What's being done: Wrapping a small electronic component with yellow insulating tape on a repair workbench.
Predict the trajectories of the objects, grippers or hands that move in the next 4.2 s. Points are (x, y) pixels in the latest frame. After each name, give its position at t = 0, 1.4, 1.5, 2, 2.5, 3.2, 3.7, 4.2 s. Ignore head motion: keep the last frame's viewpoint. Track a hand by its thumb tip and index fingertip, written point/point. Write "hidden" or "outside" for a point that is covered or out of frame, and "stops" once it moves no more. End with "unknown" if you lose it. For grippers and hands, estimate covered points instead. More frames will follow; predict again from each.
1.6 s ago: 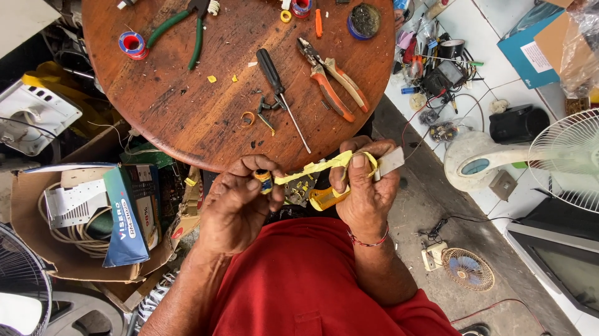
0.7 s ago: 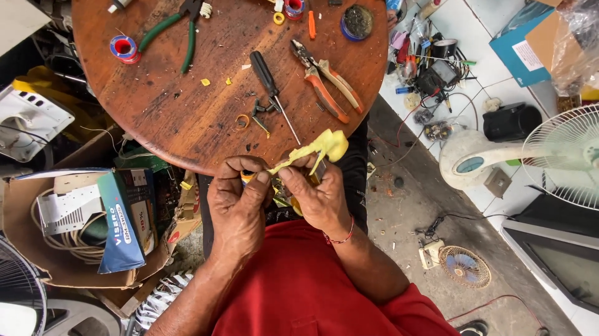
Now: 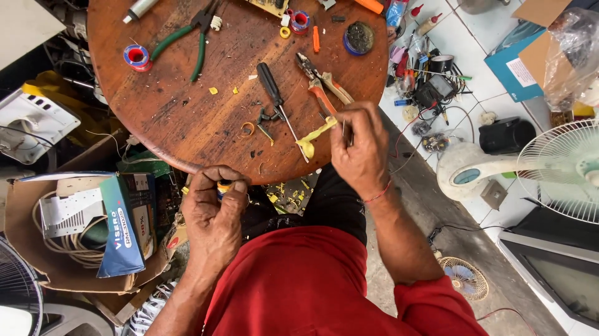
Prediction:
small transformer bobbin coil: (225, 187) (257, 91) (262, 56) (262, 51) (267, 62) (235, 54) (234, 67) (246, 85)
yellow utility knife: (345, 133) (301, 101) stops
long strip of yellow tape: (314, 138) (300, 91) stops
thin copper wire: hidden hidden (294, 47) (340, 35) (359, 37) (373, 81) (375, 85) (382, 86)
small blue tape scrap: hidden hidden hidden hidden hidden hidden (255, 67) (268, 86)
left hand: (238, 181)/(235, 175) (267, 102)/(267, 79) (263, 63)/(278, 45) (276, 52)/(281, 42) (284, 53)/(292, 49) (217, 41)/(236, 23) (220, 57)/(241, 42) (233, 79)/(253, 59)
right hand: (340, 119)/(338, 120) (308, 81)/(284, 78) (331, 31)/(305, 25) outside outside (462, 74)/(451, 70) (490, 80)/(474, 77) (511, 68)/(498, 63)

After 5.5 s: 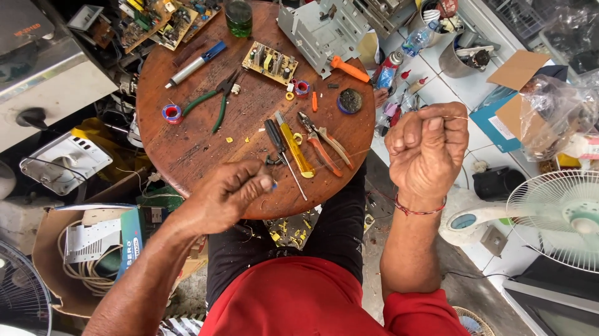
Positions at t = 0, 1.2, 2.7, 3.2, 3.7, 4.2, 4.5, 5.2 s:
small transformer bobbin coil: hidden (255, 172) (245, 180) hidden hidden hidden hidden hidden
thin copper wire: (356, 155) hidden hidden (322, 241) (334, 234) (331, 254) (334, 253) hidden
small blue tape scrap: (274, 184) (278, 155) hidden (235, 174) stops
left hand: (261, 181)/(264, 195) (275, 162)/(279, 156) (272, 171)/(272, 168) (307, 196)/(317, 205) (317, 243)/(330, 232) (330, 248)/(340, 236) (331, 247)/(337, 237) (290, 237)/(289, 245)
right hand: (436, 117)/(426, 116) (282, 166)/(281, 159) (395, 236)/(399, 230) (330, 256)/(325, 243) (351, 232)/(349, 234) (340, 240)/(337, 229) (340, 243)/(336, 235) (410, 243)/(411, 239)

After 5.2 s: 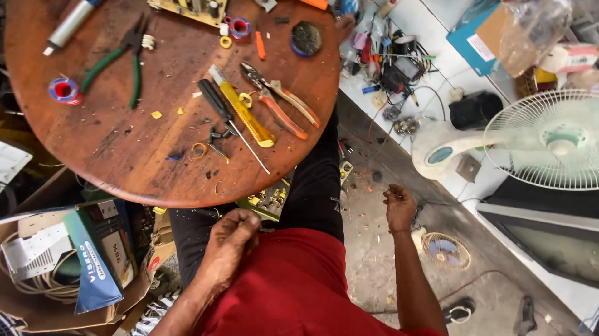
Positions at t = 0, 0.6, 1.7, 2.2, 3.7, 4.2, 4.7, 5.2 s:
small transformer bobbin coil: hidden (235, 215) (178, 178) (175, 184) (195, 171) (198, 183) (199, 184) (192, 185)
short piece of yellow tape: hidden (235, 215) (183, 180) (173, 186) (203, 191) (194, 188) (196, 189) (200, 180)
left hand: (256, 218)/(257, 226) (235, 221)/(238, 207) (186, 191)/(168, 168) (184, 187)/(151, 172) (183, 184)/(189, 173) (188, 188)/(191, 173) (174, 198)/(179, 162) (192, 184)/(192, 168)
right hand: (388, 190)/(390, 185) (407, 192)/(408, 188) (247, 132)/(248, 122) (213, 169)/(205, 152) (228, 196)/(225, 198) (200, 199)/(197, 161) (207, 188)/(205, 177) (213, 175)/(210, 179)

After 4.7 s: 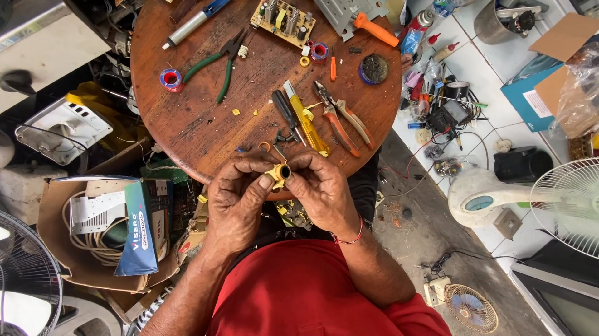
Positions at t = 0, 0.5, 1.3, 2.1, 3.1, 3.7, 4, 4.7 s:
small transformer bobbin coil: (279, 174) (272, 174) (275, 174) (272, 169) (276, 167) stops
short piece of yellow tape: (275, 177) (280, 171) (281, 169) (285, 175) (312, 170) (298, 168) hidden hidden
thin copper wire: hidden hidden hidden hidden hidden (271, 163) (276, 168) (277, 187)
left hand: (258, 181)/(267, 152) (272, 173)/(273, 160) (277, 182)/(272, 164) (280, 181)/(271, 155) (282, 177)/(278, 155) (273, 169)/(269, 149) (277, 174)/(273, 158) (273, 174)/(267, 159)
right hand: (285, 178)/(284, 169) (292, 168)/(290, 171) (295, 171)/(288, 170) (300, 166)/(292, 172) (307, 159)/(318, 160) (312, 158)/(306, 153) (307, 173)/(300, 160) (289, 200)/(286, 200)

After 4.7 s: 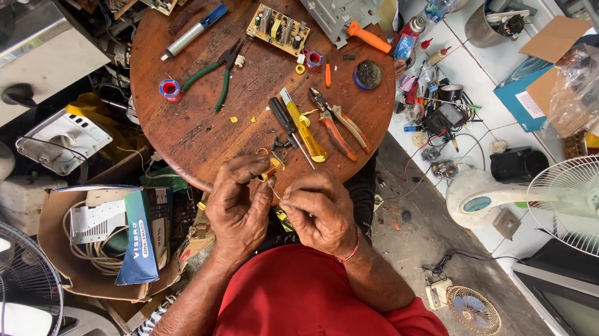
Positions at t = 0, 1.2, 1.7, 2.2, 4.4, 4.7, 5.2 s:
small transformer bobbin coil: (271, 168) (259, 177) (167, 178) (126, 161) (164, 150) (243, 154) (242, 157)
thin copper wire: (274, 191) (310, 164) (286, 173) hidden hidden (268, 161) (275, 164)
left hand: (270, 178)/(264, 164) (260, 191)/(257, 175) (166, 196)/(165, 174) (123, 173)/(121, 159) (164, 161)/(159, 151) (242, 168)/(240, 154) (239, 173)/(232, 160)
right hand: (287, 203)/(283, 204) (392, 140)/(394, 139) unknown

